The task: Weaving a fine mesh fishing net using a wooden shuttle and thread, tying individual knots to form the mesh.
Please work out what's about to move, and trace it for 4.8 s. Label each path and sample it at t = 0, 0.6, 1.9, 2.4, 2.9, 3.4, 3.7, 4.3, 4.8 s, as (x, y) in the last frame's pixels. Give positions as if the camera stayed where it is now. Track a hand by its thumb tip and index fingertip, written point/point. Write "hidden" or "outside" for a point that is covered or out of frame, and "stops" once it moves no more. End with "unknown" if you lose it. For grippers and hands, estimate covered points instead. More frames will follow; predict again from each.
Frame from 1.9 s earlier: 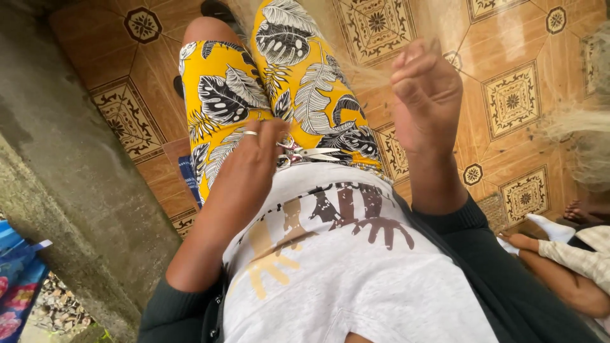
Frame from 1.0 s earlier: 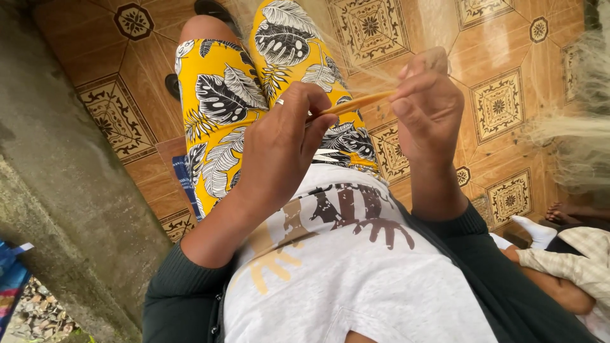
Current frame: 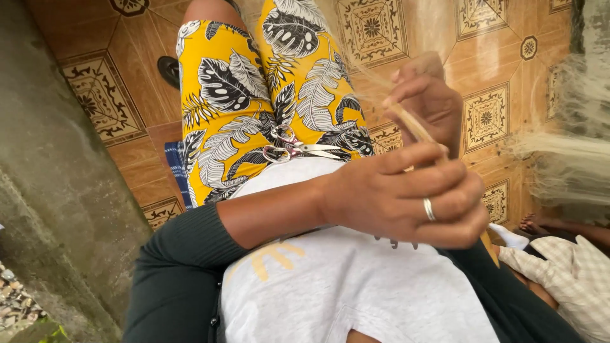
wooden netting shuttle: (434, 152) (458, 221) (362, 98) (366, 123) (366, 131) (353, 144) (355, 149) (354, 152) (335, 147)
fine mesh fishing net: (396, 57) (391, 56) (394, 58) (392, 62) (385, 66) stops
left hand: (476, 195)/(478, 209) (488, 230)/(482, 245) (387, 120)/(384, 91) (384, 129)/(386, 109) (368, 132)/(365, 126) (367, 139)/(364, 140) (375, 146)/(367, 145) (374, 150)/(367, 147) (354, 146)/(353, 142)
right hand: (387, 114)/(391, 105) (393, 95)/(389, 95) (398, 95)/(393, 91) (400, 96)/(394, 92) (398, 100)/(396, 100) (404, 95)/(401, 96) (405, 91)/(403, 91) (408, 87)/(405, 88) (410, 89)/(408, 88)

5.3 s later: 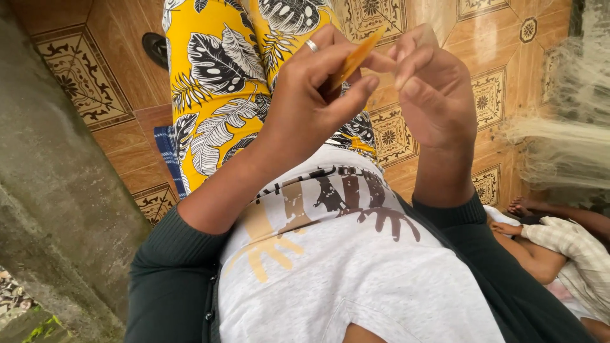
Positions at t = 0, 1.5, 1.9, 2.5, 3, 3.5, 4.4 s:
wooden netting shuttle: (347, 69) (367, 105) (372, 114) (373, 100) (361, 96) (348, 101) (345, 76)
fine mesh fishing net: (396, 40) (418, 30) (421, 30) (417, 32) (411, 35) (406, 35) (398, 40)
left hand: (376, 78)/(391, 59) (393, 94)/(397, 92) (398, 105)/(406, 96) (398, 92)/(401, 83) (394, 73)/(402, 63) (364, 72)/(372, 88) (372, 91)/(370, 56)
right hand: (405, 85)/(403, 85) (405, 85)/(403, 82) (404, 84)/(401, 84) (404, 73)/(399, 71) (419, 69)/(401, 58) (425, 73)/(408, 59) (403, 78)/(402, 71)

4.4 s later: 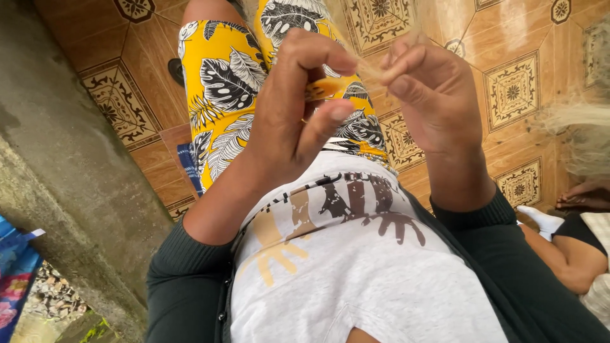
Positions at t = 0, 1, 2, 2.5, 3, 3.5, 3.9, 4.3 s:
wooden netting shuttle: (321, 91) (323, 178) (328, 163) (334, 150) (334, 148) (340, 97) (365, 17) (378, 8)
fine mesh fishing net: (383, 48) (394, 40) (387, 46) (384, 44) (384, 43) (402, 40) (407, 29) (415, 25)
left hand: (344, 104)/(345, 70) (350, 196)/(313, 187) (329, 170)/(327, 178) (336, 155)/(341, 163) (343, 137)/(346, 146) (355, 109)/(322, 110) (424, 36)/(383, 44) (412, 20)/(372, 33)
right hand: (391, 83)/(391, 77) (416, 58)/(419, 59) (394, 82)/(396, 78) (387, 85)/(387, 79) (386, 88)/(383, 87) (413, 83)/(409, 84) (405, 71)/(399, 75) (406, 71)/(402, 72)

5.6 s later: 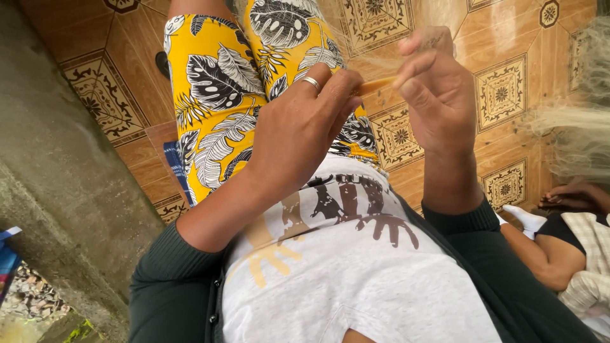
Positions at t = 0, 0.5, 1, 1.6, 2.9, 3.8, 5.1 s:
wooden netting shuttle: (353, 91) (354, 90) (353, 92) (344, 95) (468, 165) (354, 125) (259, 15)
fine mesh fishing net: (396, 40) (395, 41) (390, 42) (390, 40) (385, 41) (375, 46) (370, 45)
left hand: (359, 97)/(348, 88) (360, 94)/(354, 85) (360, 94)/(354, 90) (374, 105)/(369, 74) (533, 250)/(511, 227) (372, 140)/(350, 121) outside
right hand: (406, 84)/(398, 83) (405, 88)/(400, 89) (403, 92)/(399, 93) (391, 93)/(390, 96) (404, 74)/(401, 75) (411, 63)/(410, 68) (411, 64)/(411, 67)

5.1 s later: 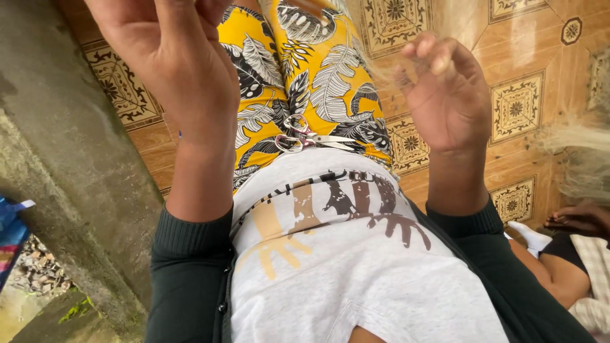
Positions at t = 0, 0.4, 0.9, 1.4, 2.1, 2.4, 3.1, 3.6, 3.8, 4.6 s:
wooden netting shuttle: (300, 6) (278, 25) (256, 43) (366, 84) (321, 185) (319, 144) (362, 91) (360, 94) (360, 96) (391, 111)
fine mesh fishing net: (400, 46) (399, 43) (404, 39) (402, 46) (401, 51) (399, 51) (411, 49) (411, 50) (413, 47) (453, 23)
left hand: outside outside outside (370, 88)/(385, 74) (321, 188)/(314, 182) (351, 171)/(320, 96) (384, 82)/(367, 85) (371, 85)/(367, 87) (363, 86)/(366, 91) (391, 105)/(392, 105)
right hand: (440, 67)/(440, 70) (439, 68)/(440, 70) (446, 64)/(448, 66) (440, 65)/(442, 73) (446, 72)/(449, 72) (443, 72)/(445, 75) (421, 92)/(422, 98) (417, 99)/(414, 106) (417, 103)/(414, 110) (447, 119)/(440, 125)

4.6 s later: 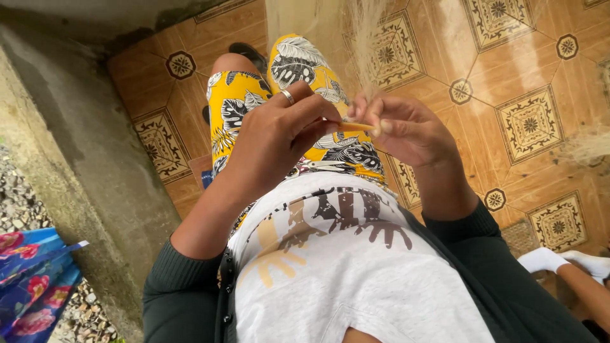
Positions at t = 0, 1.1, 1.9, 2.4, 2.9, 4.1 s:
wooden netting shuttle: (334, 125) (344, 137) (399, 163) (322, 184) (324, 194) (379, 199)
fine mesh fishing net: (364, 62) (365, 60) (355, 67) (354, 74) (351, 84) (350, 89)
left hand: (333, 121)/(333, 121) (351, 137)/(349, 130) (418, 184)/(427, 197) (321, 189)/(326, 174) (346, 197)/(336, 172) (394, 189)/(419, 171)
right hand: (381, 127)/(377, 132) (383, 135)/(377, 145) (368, 122)/(362, 125) (365, 118)/(362, 121) (362, 126)/(361, 129) (354, 139)/(353, 140)

